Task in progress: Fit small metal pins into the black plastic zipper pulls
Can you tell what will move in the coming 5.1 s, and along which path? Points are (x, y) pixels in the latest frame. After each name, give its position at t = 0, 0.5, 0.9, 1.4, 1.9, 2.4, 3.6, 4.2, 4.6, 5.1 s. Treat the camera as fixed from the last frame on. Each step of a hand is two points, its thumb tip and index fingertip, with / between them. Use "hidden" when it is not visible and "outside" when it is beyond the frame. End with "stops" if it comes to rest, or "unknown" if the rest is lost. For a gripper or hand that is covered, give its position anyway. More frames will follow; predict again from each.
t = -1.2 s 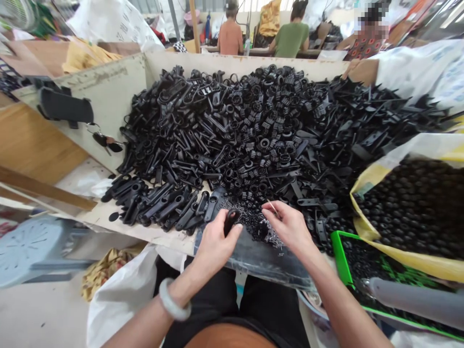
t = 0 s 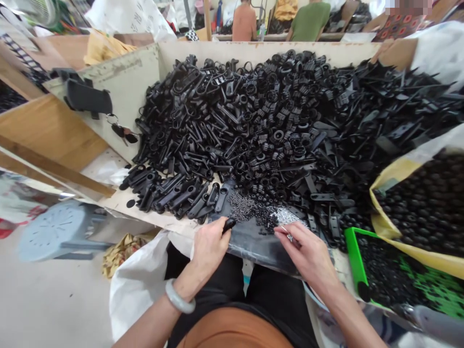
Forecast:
black plastic zipper pull: (228, 226) (229, 230) (220, 229) (231, 228) (226, 229) (222, 229) (218, 232) (227, 237) (228, 241) (229, 240)
thin metal needle tool: (284, 232) (252, 232) (237, 223) (251, 222) (241, 229) (252, 218) hidden hidden (264, 229) (263, 233)
left hand: (226, 227)/(229, 228) (228, 231)/(230, 233) (221, 229)/(223, 235) (237, 228)/(237, 234) (241, 227)/(237, 235) (238, 227)/(234, 232) (238, 232)/(233, 236) (244, 235)/(241, 241) (245, 235)/(241, 242) (249, 239)/(245, 247)
right hand: (278, 232)/(273, 235) (252, 231)/(248, 234) (240, 226)/(239, 231) (250, 228)/(248, 233) (247, 228)/(243, 233) (241, 227)/(240, 232) (273, 225)/(269, 222) (266, 234)/(262, 237) (250, 236)/(246, 238) (248, 241)/(244, 242)

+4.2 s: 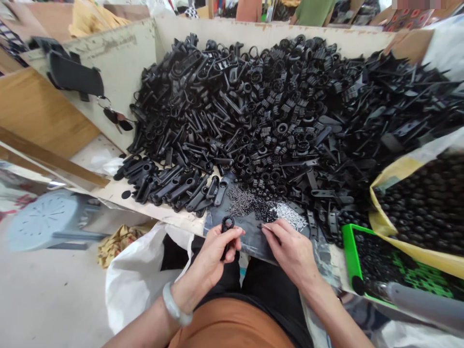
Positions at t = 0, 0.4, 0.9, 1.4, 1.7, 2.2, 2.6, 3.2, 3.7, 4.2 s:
black plastic zipper pull: (227, 230) (228, 235) (229, 234) (234, 235) (239, 247) (242, 245) (242, 243) (239, 233) (236, 231) (236, 231)
thin metal needle tool: hidden (266, 224) (265, 227) (269, 234) (276, 233) (264, 239) (255, 243) (241, 250) (242, 244) (244, 239)
left hand: (245, 228)/(241, 235) (246, 229)/(241, 236) (251, 233)/(245, 241) (252, 236)/(251, 245) (252, 248)/(256, 244) (249, 264)/(252, 250) (245, 259)/(249, 247) (243, 239)/(245, 237) (241, 232)/(242, 238) (243, 232)/(243, 237)
right hand: (266, 228)/(261, 231) (251, 230)/(246, 232) (249, 235)/(244, 236) (253, 241)/(248, 236) (259, 239)/(256, 238) (253, 243)/(249, 243) (253, 246)/(244, 243) (251, 245)/(241, 235) (260, 243)/(249, 226) (255, 243)/(242, 237)

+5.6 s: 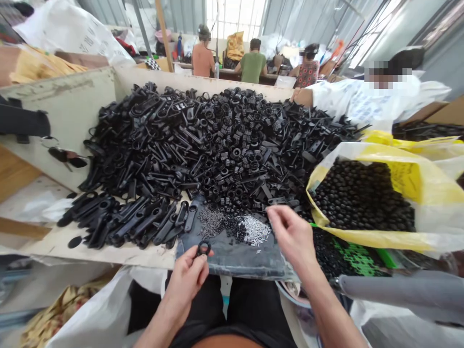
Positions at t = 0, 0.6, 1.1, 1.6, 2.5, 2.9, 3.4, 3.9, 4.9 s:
black plastic zipper pull: (202, 252) (211, 245) (212, 244) (209, 245) (168, 209) (172, 212) (182, 218) stops
black plastic zipper pull: hidden hidden hidden hidden hidden hidden (191, 175) (190, 174) (216, 267)
small black plastic ring insert: hidden hidden hidden hidden hidden (220, 199) (243, 221) (235, 240) (229, 259)
left hand: (209, 251)/(210, 252) (207, 239)/(216, 229) (215, 247)/(218, 236) (214, 243)/(216, 243) (167, 217)/(167, 205) (169, 214)/(169, 206) (193, 187)/(198, 193) (197, 179)/(193, 182) (225, 262)/(213, 268)
right hand: (270, 213)/(266, 211) (239, 227)/(240, 221) (218, 253)/(216, 253) (214, 259)/(212, 253) (215, 226)/(211, 220) (217, 201)/(219, 199) (231, 217)/(234, 213) (236, 240)/(235, 237) (232, 262)/(229, 253)

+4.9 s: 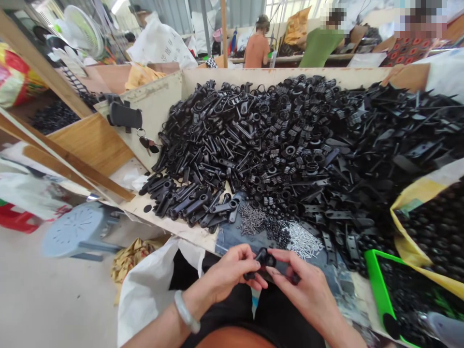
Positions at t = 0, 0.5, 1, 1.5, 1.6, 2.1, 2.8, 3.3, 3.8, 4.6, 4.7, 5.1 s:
black plastic zipper pull: (256, 263) (265, 268) (259, 267) (262, 268) (262, 268) (266, 269) (264, 272) (267, 273) (268, 280) (268, 284) (268, 273) (247, 258)
thin metal needle tool: hidden (273, 278) hidden hidden hidden hidden hidden hidden hidden (293, 277) (287, 266) hidden
small black plastic ring insert: (270, 260) (274, 266) (274, 260) (270, 264) (270, 264) (271, 264) (269, 270) (271, 271) (272, 276) hidden hidden hidden
left hand: (267, 262)/(252, 263) (264, 282)/(275, 262) (270, 277)/(273, 260) (266, 288)/(274, 263) (265, 290)/(276, 268) (271, 279)/(276, 269) (266, 278)/(275, 269) (266, 282)/(277, 271) (274, 291)/(280, 277) (266, 293)/(277, 277) (260, 283)/(271, 270) (254, 264)/(255, 254)
right hand: (273, 264)/(270, 254) (282, 271)/(278, 270) (275, 266)/(275, 256) (271, 270)/(268, 257) (272, 271)/(268, 258) (272, 270)/(273, 260) (275, 280)/(271, 266) (275, 281)/(274, 271) (282, 286)/(277, 282) (273, 282)/(269, 267) (270, 272)/(264, 258) (252, 251)/(244, 245)

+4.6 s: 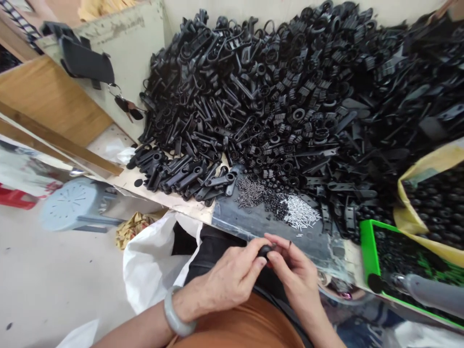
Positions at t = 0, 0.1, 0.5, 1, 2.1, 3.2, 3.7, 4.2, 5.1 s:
black plastic zipper pull: (264, 252) (264, 243) (243, 229) (231, 224) (239, 216) (241, 228) (241, 229) (244, 227) (249, 238)
thin metal needle tool: (289, 246) (284, 236) hidden hidden (285, 212) (282, 226) (278, 230) (282, 231) hidden
left hand: (262, 260)/(272, 246) (256, 252)/(267, 240) (250, 235)/(251, 226) (238, 222)/(237, 224) (260, 217)/(252, 222) (261, 227)/(253, 232) (261, 231)/(251, 233) (263, 230)/(256, 232) (257, 261)/(262, 237)
right hand: (269, 251)/(265, 237) (266, 242)/(261, 229) (249, 223)/(240, 217) (266, 213)/(262, 216) (264, 217)/(261, 217) (263, 229)/(260, 231) (261, 232)/(257, 236) (263, 232)/(260, 232) (263, 237)/(261, 234)

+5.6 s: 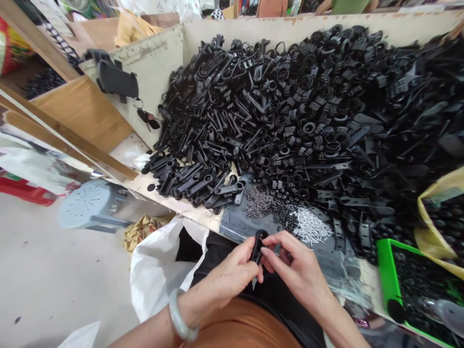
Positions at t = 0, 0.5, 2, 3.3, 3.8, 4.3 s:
black plastic zipper pull: (257, 249) (257, 249) (255, 238) (246, 230) (253, 233) (255, 240)
thin metal needle tool: hidden hidden (263, 245) (273, 243) (317, 206) (321, 212)
left hand: (261, 274)/(269, 256) (260, 276)/(274, 256) (259, 242)/(260, 246) (261, 231)/(257, 231) (266, 232)/(263, 231) (257, 240)/(264, 230)
right hand: (265, 247)/(263, 246) (267, 248)/(265, 259) (281, 254)/(265, 244) (288, 258)/(273, 244) (325, 213)/(319, 209) (329, 214)/(324, 208)

